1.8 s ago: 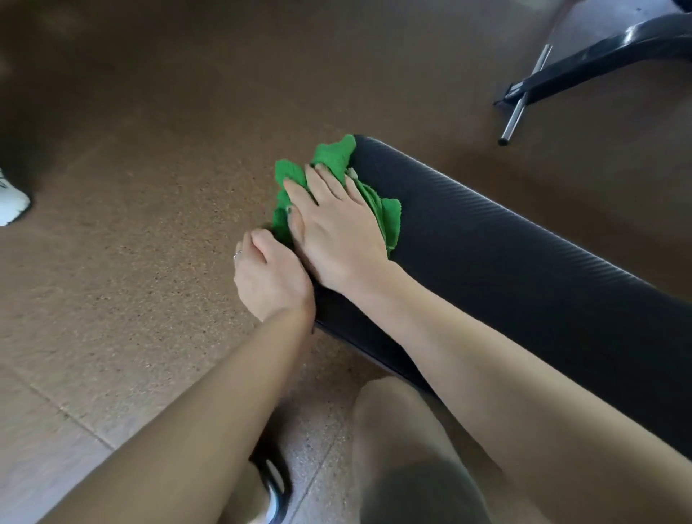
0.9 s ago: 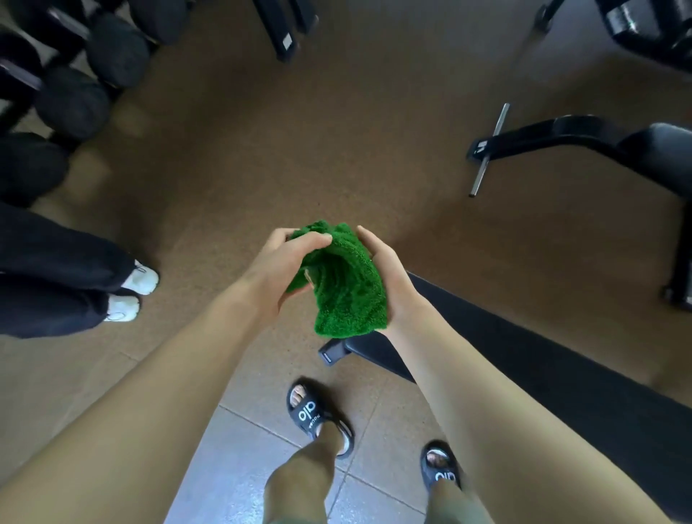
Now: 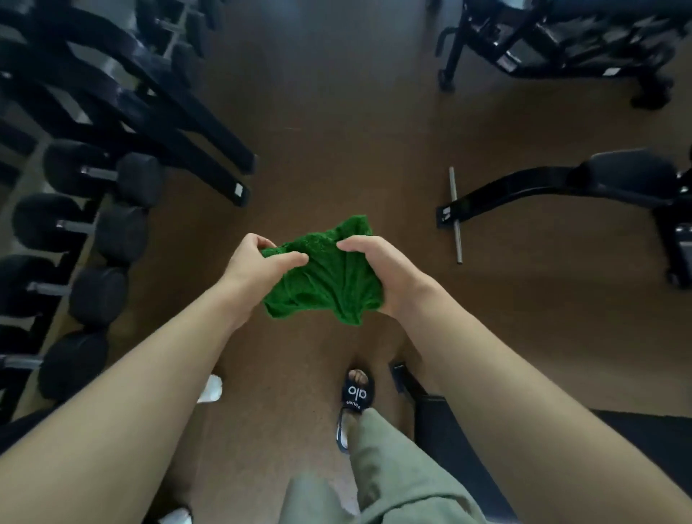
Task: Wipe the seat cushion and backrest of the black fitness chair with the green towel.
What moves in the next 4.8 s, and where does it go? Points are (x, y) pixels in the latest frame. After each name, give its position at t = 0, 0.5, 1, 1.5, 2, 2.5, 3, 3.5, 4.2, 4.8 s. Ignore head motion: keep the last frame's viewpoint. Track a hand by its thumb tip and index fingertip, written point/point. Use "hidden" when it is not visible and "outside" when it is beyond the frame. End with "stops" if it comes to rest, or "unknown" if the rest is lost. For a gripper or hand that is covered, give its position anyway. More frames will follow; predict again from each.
green towel: (324, 274) (435, 110) (557, 60) (687, 94) outside (675, 156) (640, 171) (629, 173) stops
left hand: (313, 255)/(283, 250) (418, 85)/(393, 71) (608, 33)/(572, 57) outside outside (675, 151)/(679, 128) (662, 173)/(660, 156) (648, 179)/(650, 164) stops
right hand: (345, 248)/(327, 254) (449, 87)/(427, 96) (622, 22)/(573, 32) outside outside outside outside (691, 178)/(676, 186) (688, 178)/(677, 182) (691, 175)/(683, 180)

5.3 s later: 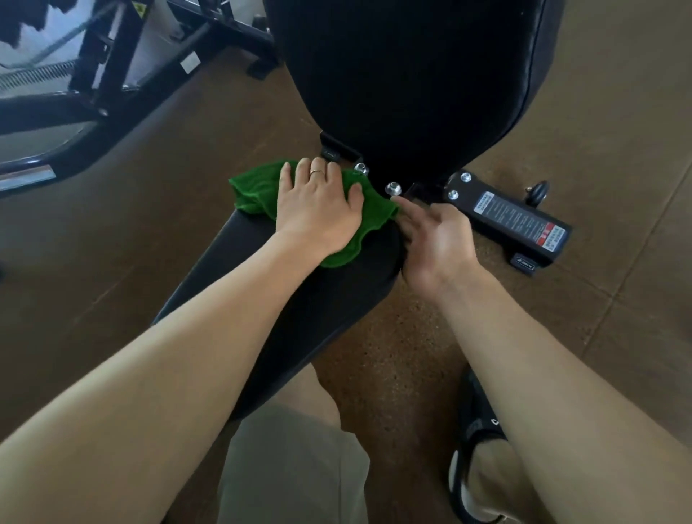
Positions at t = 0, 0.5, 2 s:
green towel: (316, 205) (316, 272) (235, 271)
left hand: (352, 184)/(326, 172) (357, 323)/(362, 264) (221, 242)/(206, 252)
right hand: (426, 208)/(390, 207) (403, 214)/(386, 225) (339, 219)/(338, 197)

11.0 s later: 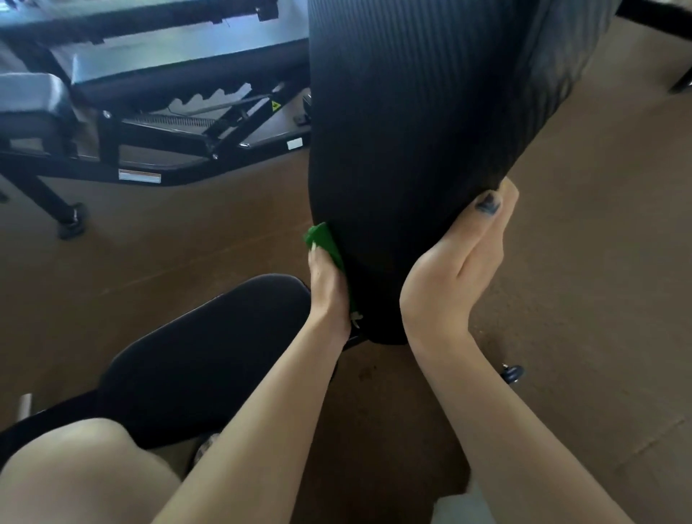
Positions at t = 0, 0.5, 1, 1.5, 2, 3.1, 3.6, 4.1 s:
green towel: hidden hidden (331, 278) (409, 243) outside (363, 295) (376, 318) (387, 339)

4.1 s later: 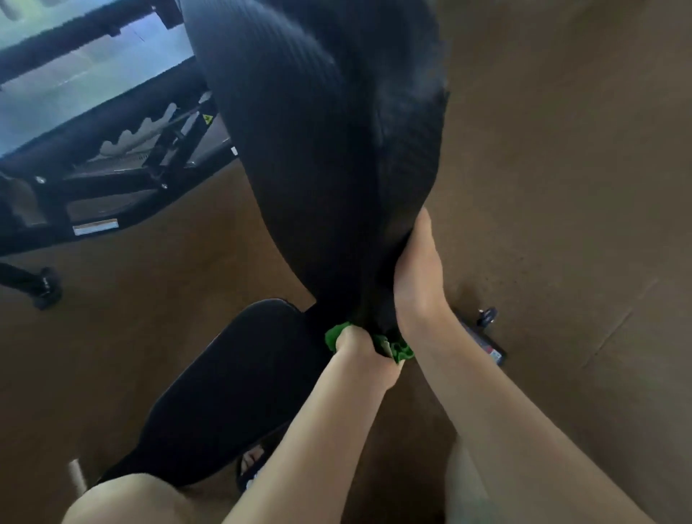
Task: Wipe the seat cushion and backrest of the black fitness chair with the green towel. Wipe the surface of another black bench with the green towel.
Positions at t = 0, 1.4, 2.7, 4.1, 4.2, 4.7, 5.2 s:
green towel: (370, 341) hidden outside (215, 22) (213, 23) (210, 30) (195, 32)

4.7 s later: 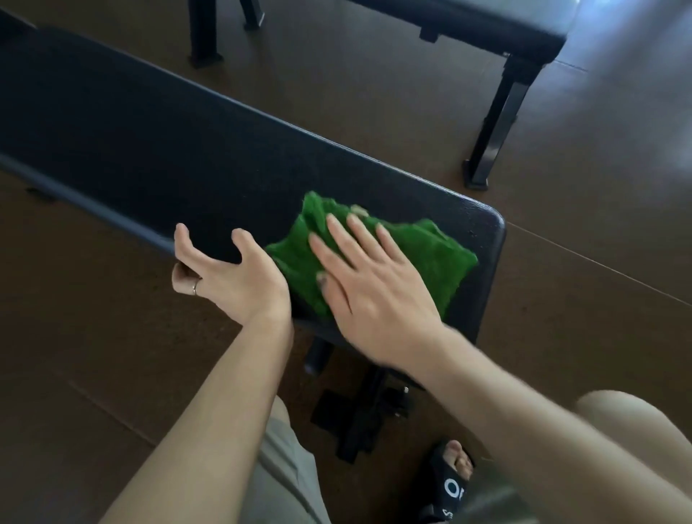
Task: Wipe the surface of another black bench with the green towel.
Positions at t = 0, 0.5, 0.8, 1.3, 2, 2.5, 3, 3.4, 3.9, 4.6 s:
green towel: (370, 259) (359, 221) (370, 243) (353, 251) (447, 259) (449, 265) (425, 293) (415, 210) (379, 311) (368, 302)
left hand: (237, 233)/(187, 227) (237, 231)/(192, 223) (240, 232)/(197, 223) (239, 231)/(198, 220) (234, 232)/(194, 220) (234, 233)/(196, 223) (236, 235)/(199, 224) (237, 232)/(204, 220) (216, 246)/(201, 223) (214, 238)/(205, 224)
right hand: (326, 271)/(318, 231) (318, 225)/(317, 189) (330, 245)/(321, 209) (315, 254)/(307, 218) (436, 266)/(460, 242) (434, 276)/(446, 256) (374, 282)/(388, 244) (363, 209)/(374, 178) (353, 343)/(331, 293) (330, 327)/(318, 278)

